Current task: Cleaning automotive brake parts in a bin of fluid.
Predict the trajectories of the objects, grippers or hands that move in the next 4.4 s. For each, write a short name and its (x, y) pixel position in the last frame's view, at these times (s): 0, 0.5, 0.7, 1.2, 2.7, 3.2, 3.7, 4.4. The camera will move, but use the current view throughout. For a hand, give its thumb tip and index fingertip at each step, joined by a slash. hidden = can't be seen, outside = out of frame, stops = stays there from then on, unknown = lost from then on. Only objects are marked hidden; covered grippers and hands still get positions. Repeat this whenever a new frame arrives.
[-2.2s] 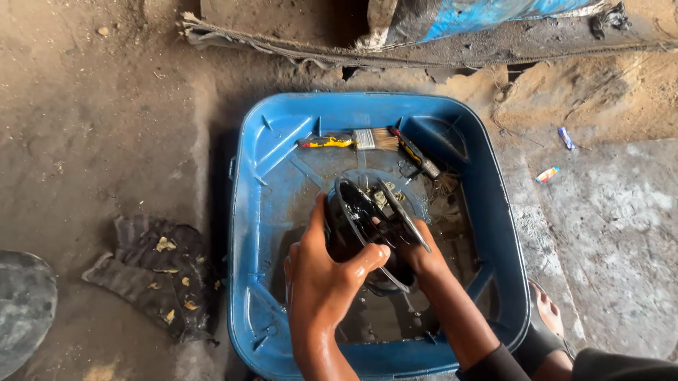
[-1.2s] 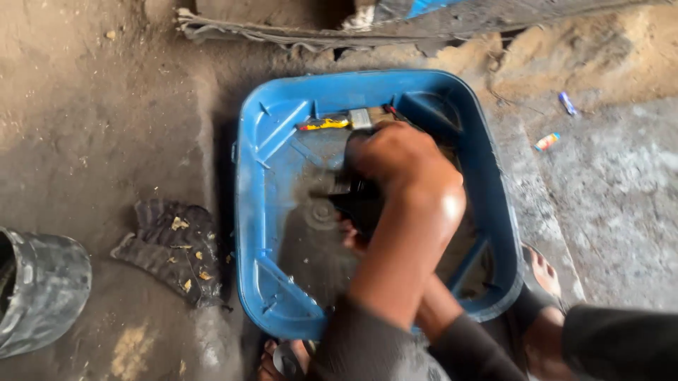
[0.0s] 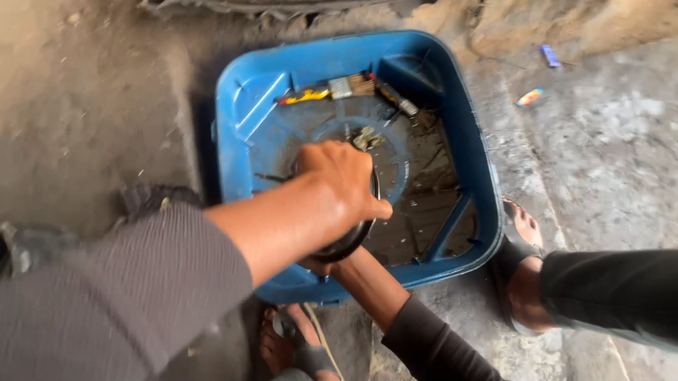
black brake piston assembly with rod: (331, 217) (186, 257) (29, 338) hidden hidden hidden hidden hidden
grey cylindrical metal housing with black interior: (27, 250) (27, 250) (27, 250) (27, 250) (27, 250) hidden hidden (314, 174)
left hand: (389, 216)/(351, 176) (216, 200)/(209, 214) (75, 256)/(66, 281) (87, 246)/(86, 256) unknown
right hand: (293, 231)/(288, 225) (271, 287)/(258, 297) (327, 194)/(319, 198) (375, 175)/(370, 178) (403, 178)/(408, 185) (408, 179)/(419, 186) (372, 147)/(370, 138) (360, 161)/(355, 138)

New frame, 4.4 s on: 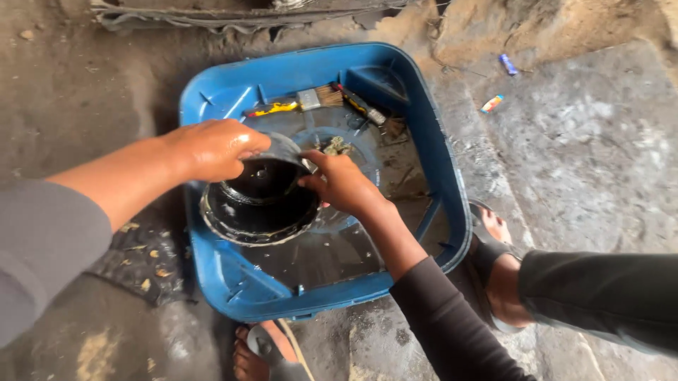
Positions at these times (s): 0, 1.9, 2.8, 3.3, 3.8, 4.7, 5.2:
grey cylindrical metal housing with black interior: (260, 194) (282, 187) (288, 177) (288, 184) (290, 183) (301, 198) (288, 190)
dark grey striped rag: (143, 265) (80, 269) hidden hidden (140, 273) (138, 293) (138, 293)
left hand: (236, 163)/(244, 157) (63, 327)/(55, 313) unknown
right hand: (306, 178)/(301, 155) (327, 174)/(317, 155) (337, 175)/(331, 164) (336, 177)/(329, 167) (338, 177)/(333, 161) (366, 192)/(367, 174) (374, 182)/(325, 166)

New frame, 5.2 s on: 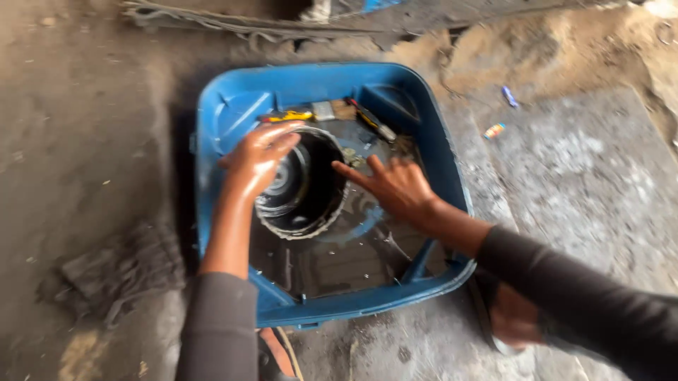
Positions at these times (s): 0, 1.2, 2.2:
grey cylindrical metal housing with black interior: (298, 182) (310, 178) (316, 184)
left hand: (297, 134)/(298, 121) (321, 135)/(318, 125) (327, 145)/(324, 133)
right hand: (380, 183)/(334, 163) (367, 222)/(339, 185) (354, 250)/(326, 216)

